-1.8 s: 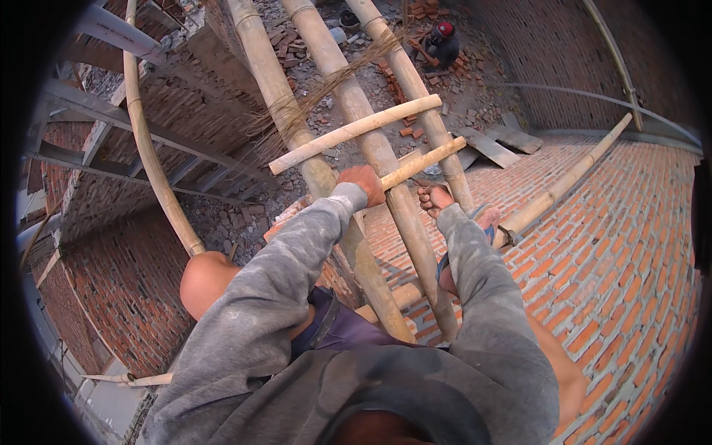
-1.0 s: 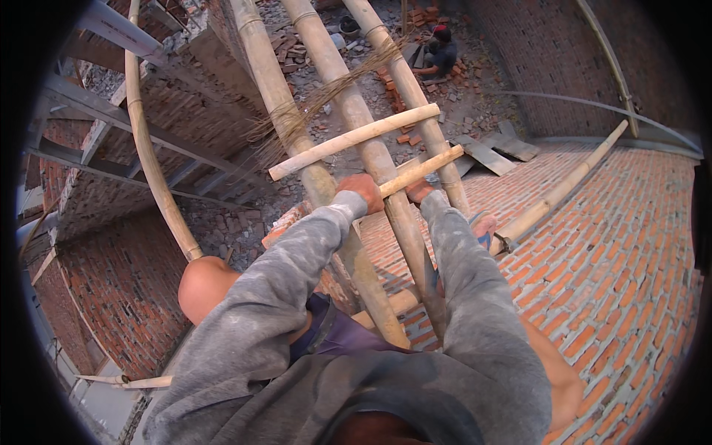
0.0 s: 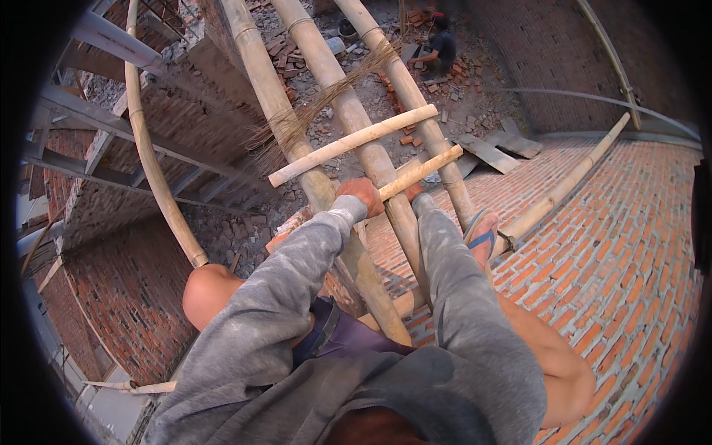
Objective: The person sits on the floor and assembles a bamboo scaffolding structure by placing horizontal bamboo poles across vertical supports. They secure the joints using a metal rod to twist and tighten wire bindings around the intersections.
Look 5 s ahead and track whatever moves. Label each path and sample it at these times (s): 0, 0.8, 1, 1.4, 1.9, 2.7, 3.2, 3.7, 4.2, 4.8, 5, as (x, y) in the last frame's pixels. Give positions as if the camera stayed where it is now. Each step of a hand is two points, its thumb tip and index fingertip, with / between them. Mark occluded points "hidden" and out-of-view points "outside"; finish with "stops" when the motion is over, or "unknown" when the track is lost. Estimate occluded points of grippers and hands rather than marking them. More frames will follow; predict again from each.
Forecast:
short yellowish bamboo crosspiece: (384, 192) (394, 190) (393, 189) (390, 186) (396, 178) (390, 186) (384, 189) (382, 190) (380, 189) stops
flat split bamboo slat: (400, 170) (385, 177) (381, 181) hidden hidden hidden (398, 170) stops
left hand: (375, 206)/(365, 200) (383, 205)/(376, 195) (387, 205)/(378, 194) (384, 203)/(378, 191) (390, 188)/(384, 178) (381, 200)/(379, 190) (375, 204)/(370, 196) (370, 204)/(364, 196) (371, 207)/(362, 199) (372, 212)/(358, 196) (372, 215)/(358, 197)
right hand: (398, 177)/(397, 172) (398, 203)/(399, 186) (397, 199)/(396, 183) (418, 177)/(400, 178) (405, 180)/(399, 183) (412, 184)/(418, 176) (414, 182)/(408, 179) (408, 186)/(403, 179) (408, 180)/(402, 176) (409, 189)/(406, 177) (405, 189)/(401, 176)

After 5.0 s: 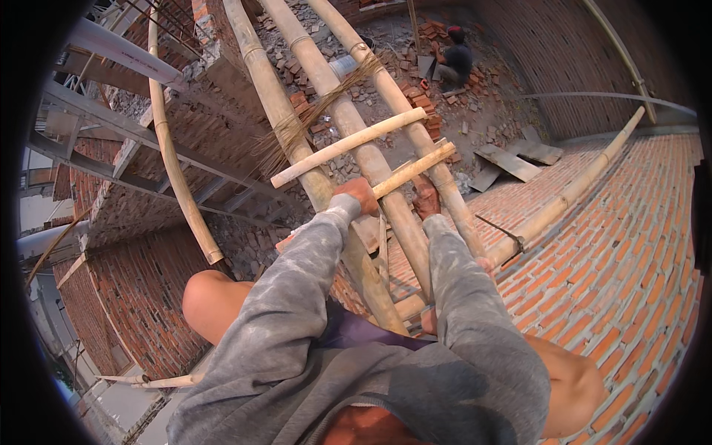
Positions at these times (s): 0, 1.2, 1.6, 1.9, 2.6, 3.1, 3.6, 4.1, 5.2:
thin binding wire: hidden (415, 195) (482, 134) (504, 148) (413, 188) (409, 191) (405, 186) (397, 186) (389, 187)
right hand: (412, 193)/(408, 180) (419, 211)/(419, 205) (504, 145)/(497, 137) (524, 158)/(521, 153) (408, 188)/(409, 188) (408, 187)/(403, 185) (402, 188)/(395, 187) (396, 188)/(399, 202) (389, 186)/(382, 184)

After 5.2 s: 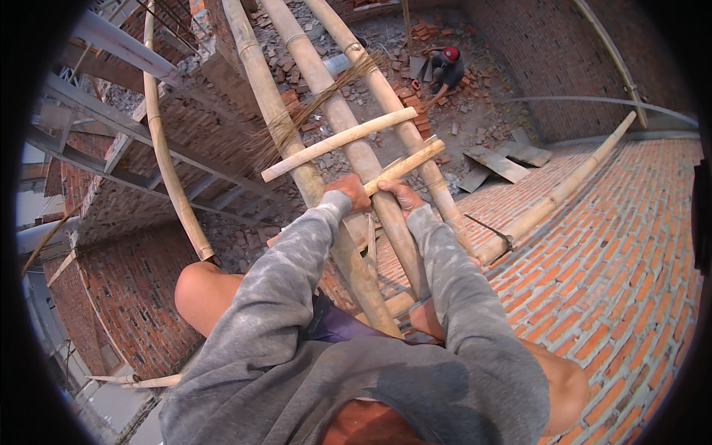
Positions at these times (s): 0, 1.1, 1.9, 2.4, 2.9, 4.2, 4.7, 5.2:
thin binding wire: (379, 185) (386, 181) (372, 187) (372, 186) (374, 184) (394, 196) (389, 187) (384, 177)
left hand: (368, 209)/(353, 193) (389, 182)/(388, 175) (356, 215)/(347, 184) (361, 211)/(347, 186) (364, 208)/(352, 190) (368, 213)/(359, 198) stops
right hand: (380, 183)/(373, 182) (378, 184)/(371, 180) (377, 184)/(369, 182) (377, 184)/(368, 183) (377, 183)/(370, 183) (402, 199)/(408, 196) (357, 172)/(353, 135) (388, 167)/(394, 173)

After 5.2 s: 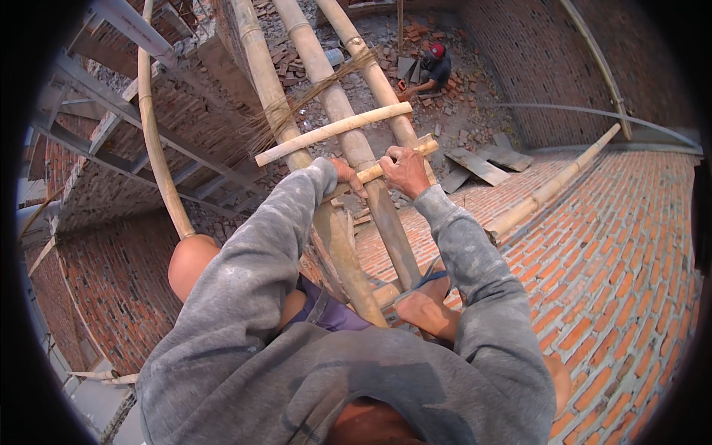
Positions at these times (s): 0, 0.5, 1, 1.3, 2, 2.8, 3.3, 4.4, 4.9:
flat split bamboo slat: (421, 141) (421, 141) (421, 141) (421, 141) (421, 141) (421, 141) (421, 141) (379, 162) (379, 161)
thin binding wire: (378, 168) (382, 177) (380, 180) (377, 178) (369, 175) (380, 183) (381, 178) stops
left hand: (361, 199)/(350, 189) (375, 179)/(363, 180) (379, 177)/(365, 173) (372, 178)/(353, 169) (373, 176)/(366, 167) (374, 179)/(366, 164) (374, 178)/(364, 164) (374, 177)/(370, 173) (367, 182)/(366, 174)
right hand: (383, 158)/(388, 165) (394, 171)/(390, 178) (391, 173)/(382, 176) (388, 173)/(379, 177) (378, 186)/(378, 182) (394, 196)/(402, 191) (385, 185)/(392, 183) (430, 160)/(424, 147) (432, 162)/(422, 123)

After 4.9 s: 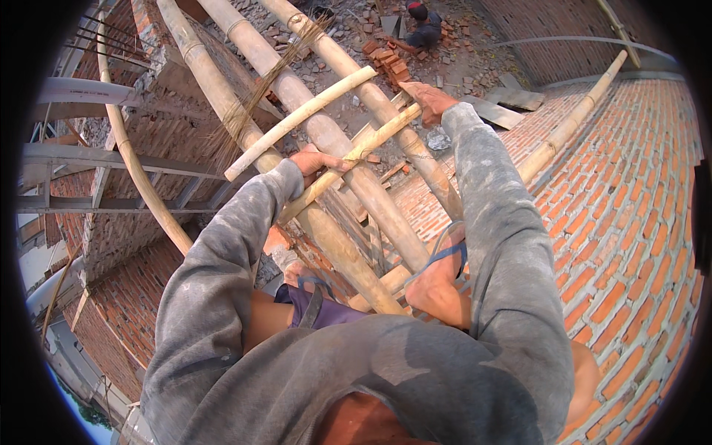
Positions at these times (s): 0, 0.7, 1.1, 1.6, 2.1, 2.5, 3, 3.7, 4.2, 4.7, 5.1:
long-handled metal pincers: (486, 185) (486, 185) (486, 185) (486, 185) (486, 185) (500, 182) (628, 175) (423, 195) (407, 157) (394, 151) (399, 176)
right hand: (422, 123)/(401, 83) (425, 130)/(414, 95) (410, 104)/(416, 92) (539, 168)/(547, 159) (510, 206)/(514, 186) (520, 192)/(524, 185) unknown

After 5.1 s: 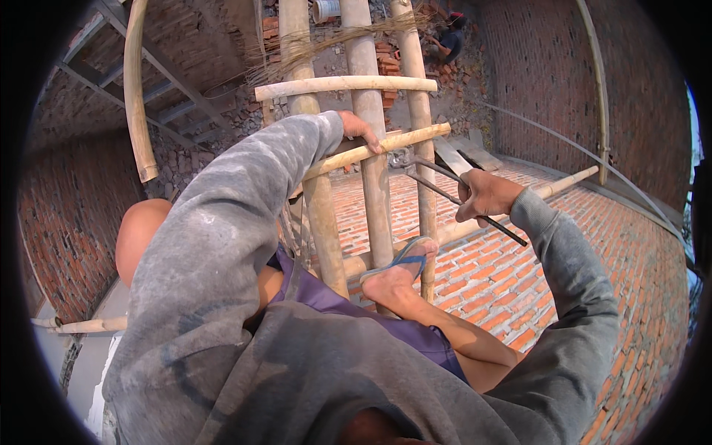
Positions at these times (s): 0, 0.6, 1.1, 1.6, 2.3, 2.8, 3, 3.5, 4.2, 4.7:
long-handled metal pincers: (456, 188) (459, 158) (455, 152) (456, 134) (453, 154) (453, 139) (453, 143) (457, 154) (452, 155) (452, 163)
right hand: (462, 212)/(466, 197) (496, 177)/(475, 147) (478, 162)/(461, 136) (497, 136)/(478, 113) (487, 161)/(457, 129) (475, 147)/(486, 135) (480, 159)/(492, 140) (490, 163)/(493, 157) (479, 170)/(490, 159) (479, 182)/(491, 174)

